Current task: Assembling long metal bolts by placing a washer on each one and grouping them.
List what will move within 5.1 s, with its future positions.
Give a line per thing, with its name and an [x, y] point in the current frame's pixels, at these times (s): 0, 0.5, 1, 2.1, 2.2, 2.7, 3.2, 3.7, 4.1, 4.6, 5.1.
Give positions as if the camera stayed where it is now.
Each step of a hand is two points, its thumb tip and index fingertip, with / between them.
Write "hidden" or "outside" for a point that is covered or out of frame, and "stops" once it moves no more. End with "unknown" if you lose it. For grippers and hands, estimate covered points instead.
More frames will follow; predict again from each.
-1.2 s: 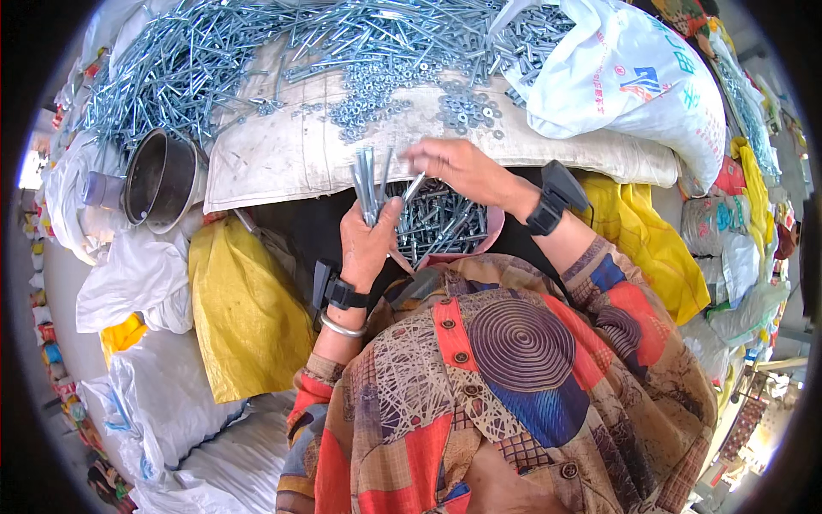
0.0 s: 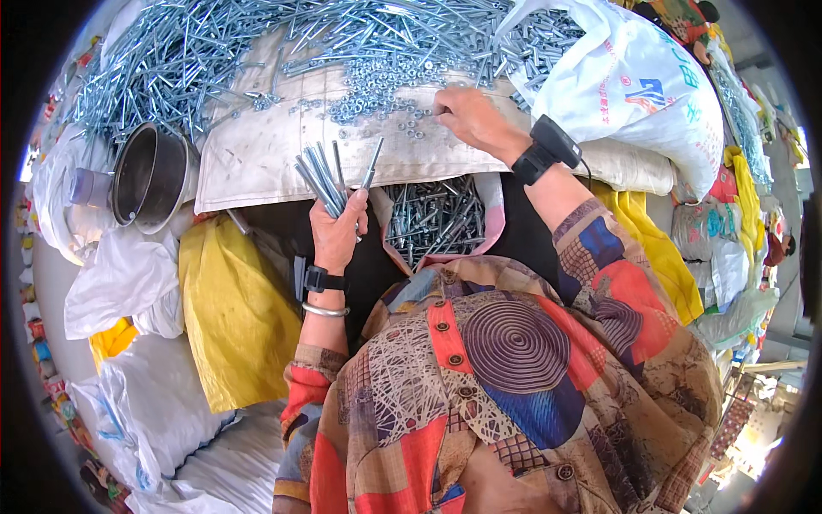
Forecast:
bunch of long metal bolts: [326, 182] [330, 182] [334, 181] [346, 181] [346, 182] [345, 181] [341, 182] [332, 188] [332, 190] [348, 182] [358, 173]
long bolt with metal sleeve: [371, 168] [378, 168] [382, 168] [388, 168] [388, 168] [388, 166] [389, 168] [375, 178] [381, 178] [402, 176] [417, 172]
small metal nut: hidden hidden hidden hidden hidden hidden hidden [403, 112] [399, 146] [422, 146] [443, 145]
left hand: [361, 191]/[360, 200] [367, 194]/[365, 203] [372, 193]/[365, 203] [380, 192]/[370, 202] [380, 192]/[372, 202] [382, 192]/[374, 203] [373, 193]/[371, 212] [366, 196]/[363, 207] [368, 201]/[357, 209] [384, 197]/[377, 207] [390, 189]/[375, 196]
right hand: [440, 121]/[442, 116] [419, 138]/[418, 127] [421, 135]/[417, 124] [411, 142]/[406, 132] [415, 142]/[406, 133] [411, 142]/[404, 131] [429, 87]/[425, 85] [402, 123]/[398, 116] [399, 149]/[396, 141] [422, 143]/[415, 141] [445, 146]/[433, 137]

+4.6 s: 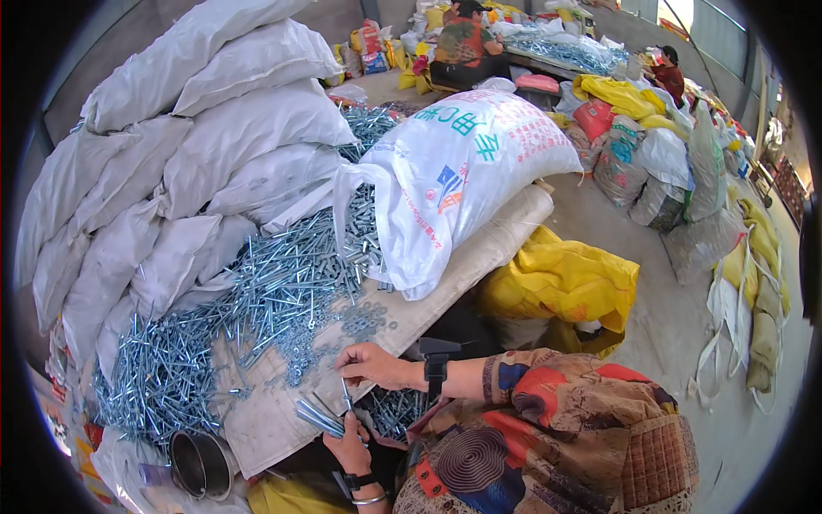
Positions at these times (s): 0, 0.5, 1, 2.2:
bunch of long metal bolts: [321, 418] [324, 409] [314, 393] [296, 372]
left hand: [349, 413]/[350, 421] [349, 406]/[345, 415] [332, 391]/[341, 398] [315, 366]/[305, 372]
right hand: [339, 372]/[336, 372] [353, 363]/[346, 361] [339, 380]/[341, 382] [324, 380]/[316, 363]

